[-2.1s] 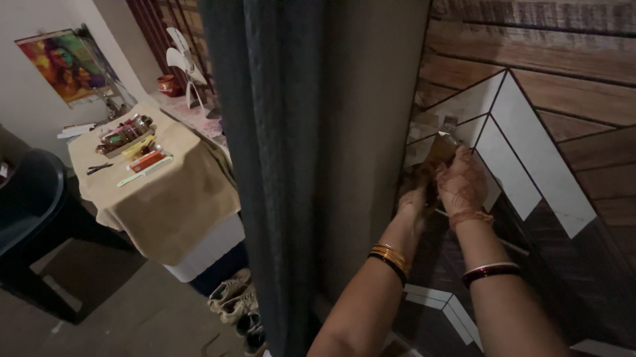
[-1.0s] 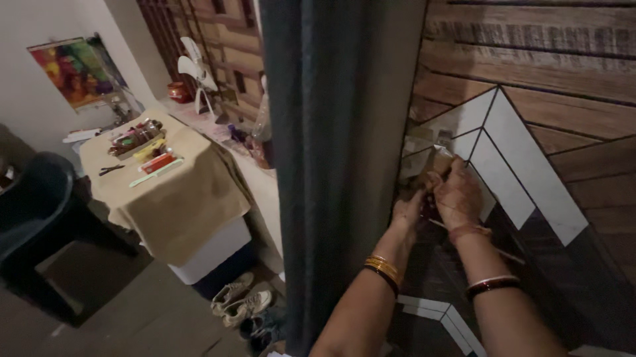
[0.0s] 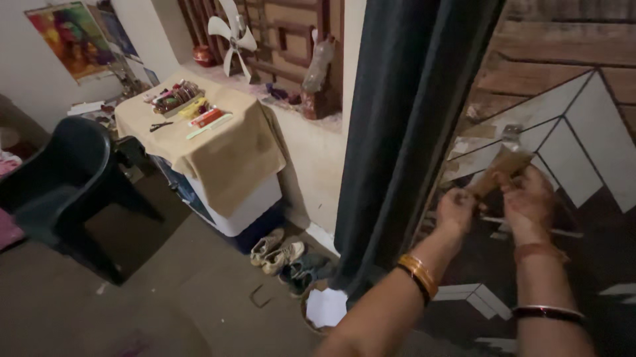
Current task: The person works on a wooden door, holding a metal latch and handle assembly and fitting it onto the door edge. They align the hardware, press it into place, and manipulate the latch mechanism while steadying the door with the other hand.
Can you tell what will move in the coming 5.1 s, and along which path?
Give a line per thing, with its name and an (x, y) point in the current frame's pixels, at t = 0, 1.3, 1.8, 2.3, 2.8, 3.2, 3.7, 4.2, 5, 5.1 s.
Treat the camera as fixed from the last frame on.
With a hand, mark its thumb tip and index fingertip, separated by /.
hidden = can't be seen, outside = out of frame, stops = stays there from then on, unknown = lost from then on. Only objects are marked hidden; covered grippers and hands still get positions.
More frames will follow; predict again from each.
wooden door with mountain pattern: (556, 188) outside outside outside outside outside outside outside outside outside
left hand: (474, 192)/(469, 197) outside outside outside outside outside outside outside unknown
right hand: (497, 172)/(503, 163) outside outside unknown

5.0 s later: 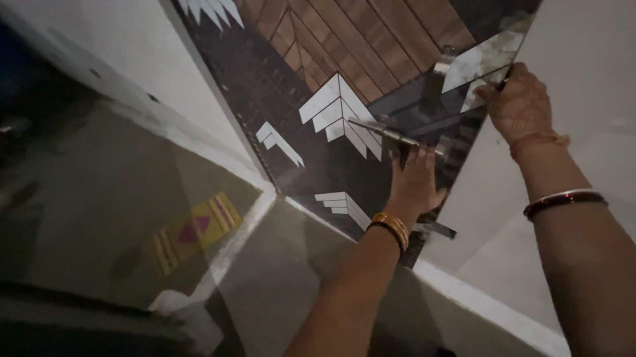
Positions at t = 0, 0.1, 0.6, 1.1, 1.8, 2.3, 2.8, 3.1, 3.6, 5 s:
wooden door with mountain pattern: (348, 89) (350, 90) (363, 99) (368, 100) stops
metal sliding bolt latch: (397, 137) (397, 137) (397, 137) (397, 137) (397, 137) (376, 120) (385, 127) (390, 128) (382, 124) (380, 112)
left hand: (444, 190)/(429, 147) (451, 192)/(437, 146) (464, 204)/(458, 151) (441, 193)/(468, 166) (438, 193)/(429, 166) (448, 192)/(438, 167) (463, 182)/(459, 164) (461, 188)/(458, 167) (466, 196)/(458, 167) (456, 184)/(450, 199)
right hand: (479, 90)/(506, 83) (489, 86)/(520, 79) (529, 91)/(556, 93) (561, 151)/(563, 155) (491, 213)/(500, 204) (474, 197)/(483, 189) (489, 182)/(496, 182) (483, 189)/(498, 181) (465, 187)/(478, 176) (497, 175)/(510, 181)

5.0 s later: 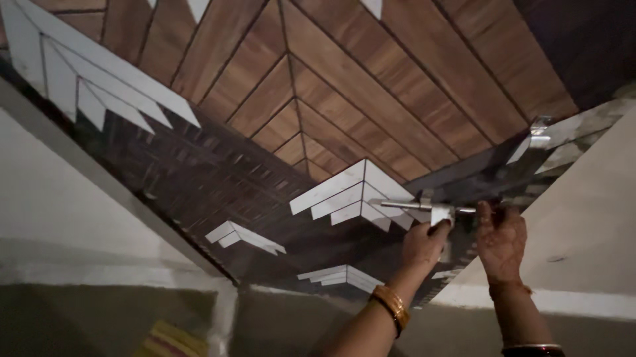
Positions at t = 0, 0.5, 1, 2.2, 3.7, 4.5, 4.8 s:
wooden door with mountain pattern: (318, 134) (305, 154) (332, 136) (356, 146) (429, 155) (479, 150) (485, 147)
metal sliding bolt latch: (442, 209) (438, 218) (455, 224) (457, 318) outside outside outside
left hand: (447, 224)/(441, 238) (436, 240)/(436, 237) (468, 255)/(470, 262) (462, 345)/(463, 352) outside outside outside
right hand: (487, 207)/(495, 207) (508, 197)/(521, 192) (577, 183)/(572, 182) outside outside outside outside

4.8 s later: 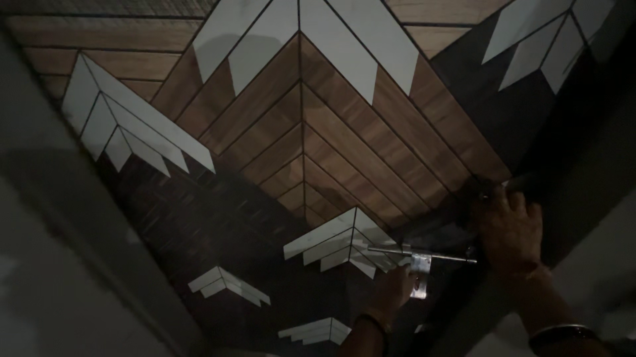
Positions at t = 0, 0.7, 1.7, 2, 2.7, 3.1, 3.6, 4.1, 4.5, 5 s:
wooden door with mountain pattern: (303, 174) (305, 172) (290, 177) (289, 175) (300, 165) (317, 166) (292, 181) stops
metal sliding bolt latch: (420, 255) (423, 248) (415, 263) (410, 264) (407, 258) (425, 260) (425, 260) (425, 260) (425, 260) (419, 265)
left hand: (417, 275)/(415, 278) (420, 272)/(413, 273) (415, 286)/(414, 294) (408, 286)/(405, 288) (401, 269)/(399, 259) (381, 279)/(360, 224) (383, 315)/(355, 233) (426, 319)/(407, 242) (435, 292)/(410, 271) (433, 284)/(411, 272)
right hand: (479, 220)/(480, 200) (482, 213)/(483, 195) (460, 226)/(457, 198) (451, 223)/(451, 196) (460, 232)/(474, 205) (428, 251)/(463, 215) (418, 295)/(470, 255) (451, 302)/(497, 255) (469, 290)/(503, 250) (479, 260)/(498, 231)

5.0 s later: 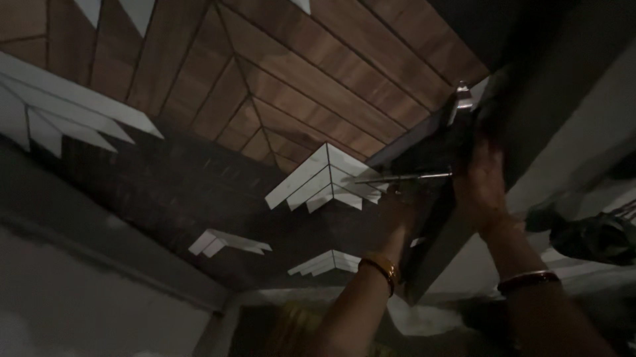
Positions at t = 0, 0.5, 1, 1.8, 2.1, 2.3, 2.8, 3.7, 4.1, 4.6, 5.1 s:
wooden door with mountain pattern: (268, 129) (268, 133) (271, 132) (269, 129) (266, 125) (267, 121) (257, 112) (220, 108) (189, 132) (188, 131) (176, 135)
metal sliding bolt latch: (402, 178) (408, 178) (406, 178) (397, 166) (388, 154) (381, 150) (382, 132) (346, 97) (315, 103) (293, 109) (293, 109)
left hand: (420, 194)/(400, 187) (416, 201)/(410, 207) (410, 203)/(409, 211) (404, 203)/(395, 189) (395, 194)/(392, 179) (392, 184)/(389, 175) (380, 175)/(385, 175) (357, 127)/(353, 105) (322, 117)/(317, 100) (315, 72)/(306, 68) (301, 68)/(300, 74)
right hand: (457, 163)/(474, 131) (456, 140)/(455, 128) (462, 131)/(466, 128) (459, 139)/(465, 125) (445, 113)/(450, 101) (443, 110)/(447, 98) (440, 106)/(446, 91) (370, 72)/(369, 68) (331, 72)/(330, 68) (319, 79)/(314, 72) (312, 63)/(310, 65)

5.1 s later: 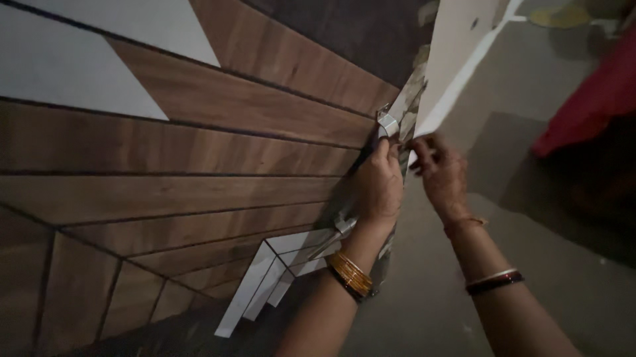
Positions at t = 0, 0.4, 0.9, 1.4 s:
wooden door with mountain pattern: (199, 183) (161, 225) (156, 283) (178, 294)
left hand: (394, 146)/(392, 150) (374, 148)/(374, 149) (348, 161)/(344, 166) (325, 165)/(317, 169)
right hand: (416, 144)/(414, 141) (374, 99)/(383, 96) (341, 118)/(345, 112) (319, 124)/(314, 113)

